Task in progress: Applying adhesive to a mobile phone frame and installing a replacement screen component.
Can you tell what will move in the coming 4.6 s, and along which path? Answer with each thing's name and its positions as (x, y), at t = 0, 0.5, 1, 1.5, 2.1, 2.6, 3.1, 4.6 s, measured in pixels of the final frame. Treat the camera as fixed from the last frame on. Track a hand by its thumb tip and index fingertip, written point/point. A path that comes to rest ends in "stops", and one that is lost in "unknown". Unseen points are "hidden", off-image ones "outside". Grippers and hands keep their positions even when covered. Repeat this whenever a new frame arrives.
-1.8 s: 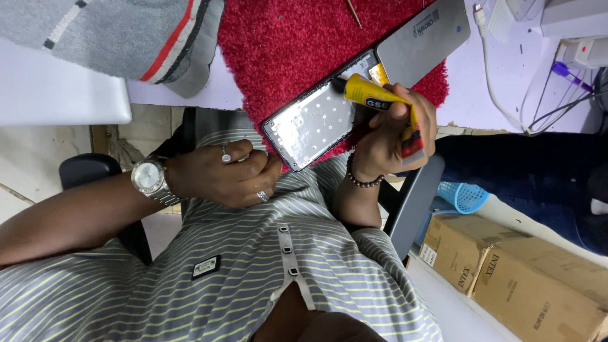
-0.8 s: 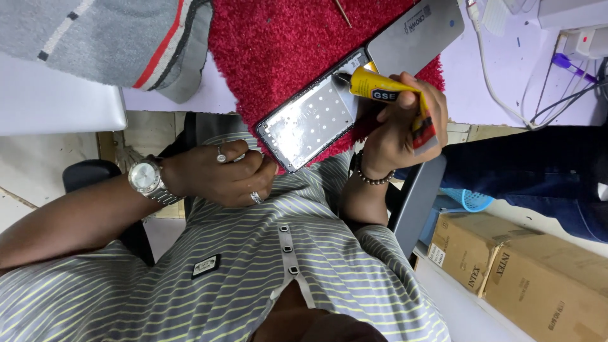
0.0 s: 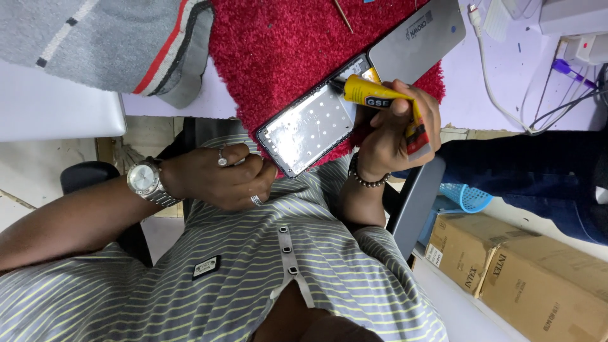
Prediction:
yellow GSE glue tube: (382, 97) (382, 95) (382, 93) (386, 90) (386, 91) (406, 88) (391, 86) (398, 82)
left hand: (251, 164)/(261, 173) (267, 185)/(262, 177) (262, 184)/(264, 173) (263, 204)/(280, 163) (266, 205)/(277, 166) (267, 196)/(273, 170) (262, 199)/(271, 171) (265, 205)/(275, 168)
right hand: (404, 104)/(399, 88) (404, 103)/(400, 88) (406, 101)/(402, 85) (411, 95)/(404, 84) (411, 95)/(403, 84) (433, 92)/(425, 78) (418, 86)/(408, 74) (426, 83)/(417, 71)

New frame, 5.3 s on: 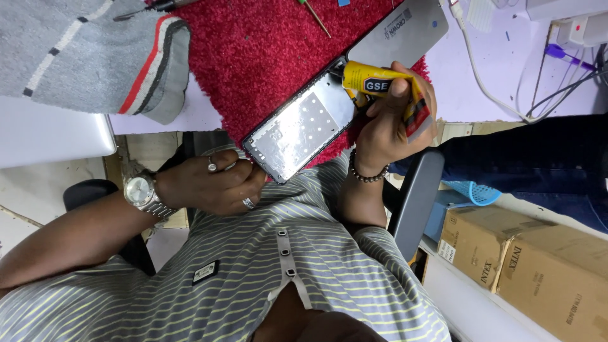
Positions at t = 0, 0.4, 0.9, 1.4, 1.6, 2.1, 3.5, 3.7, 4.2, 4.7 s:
yellow GSE glue tube: (379, 81) (382, 81) (383, 81) (383, 81) (388, 77) (387, 78) (393, 78) (392, 79) (390, 79) (397, 77)
right hand: (404, 87)/(396, 75) (405, 86)/(398, 74) (409, 84)/(401, 71) (408, 86)/(400, 72) (410, 82)/(405, 72) (410, 83)/(405, 69) (414, 83)/(412, 72) (413, 85)/(410, 73) (411, 84)/(409, 69) (415, 83)/(415, 72)

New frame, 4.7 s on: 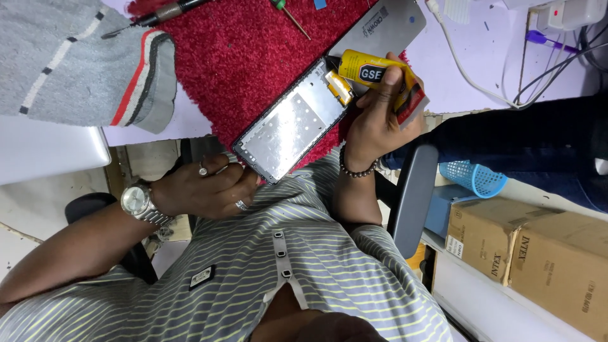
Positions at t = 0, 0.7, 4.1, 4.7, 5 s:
yellow GSE glue tube: (375, 71) (435, 94) hidden (361, 49) (360, 49)
open phone frame: (291, 121) (291, 121) (286, 98) (285, 90) (287, 89)
Crown replacement screen: (378, 30) (378, 30) (237, 98) stops
red shaggy mat: (258, 57) (262, 53) (343, 101) stops
left hand: (253, 190)/(253, 175) (210, 167)/(219, 169) (268, 141)/(227, 56) (266, 141)/(215, 55) (267, 143)/(213, 54)
right hand: (392, 75)/(393, 65) (452, 97)/(438, 71) unknown

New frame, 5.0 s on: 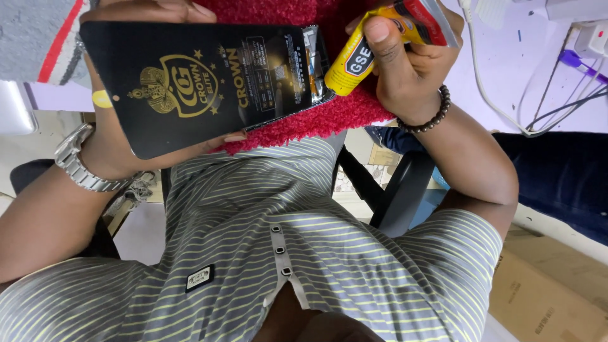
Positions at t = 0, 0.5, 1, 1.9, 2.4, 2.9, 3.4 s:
yellow GSE glue tube: (368, 44) (371, 44) (374, 43) (378, 40) (377, 37) (377, 42) (382, 37)
right hand: (377, 26)/(363, 27) (381, 24)/(365, 26) (385, 25)/(372, 26) (393, 13)/(371, 23) (394, 10)/(373, 17) (395, 18)/(371, 21) (399, 13)/(378, 13)

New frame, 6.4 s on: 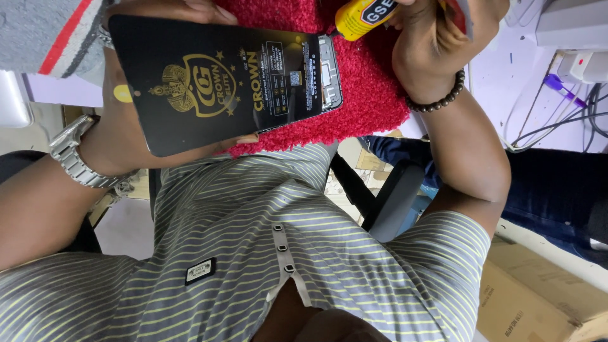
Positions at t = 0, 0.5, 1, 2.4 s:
right hand: outside/(403, 16) outside/(407, 4) outside/(413, 6) outside

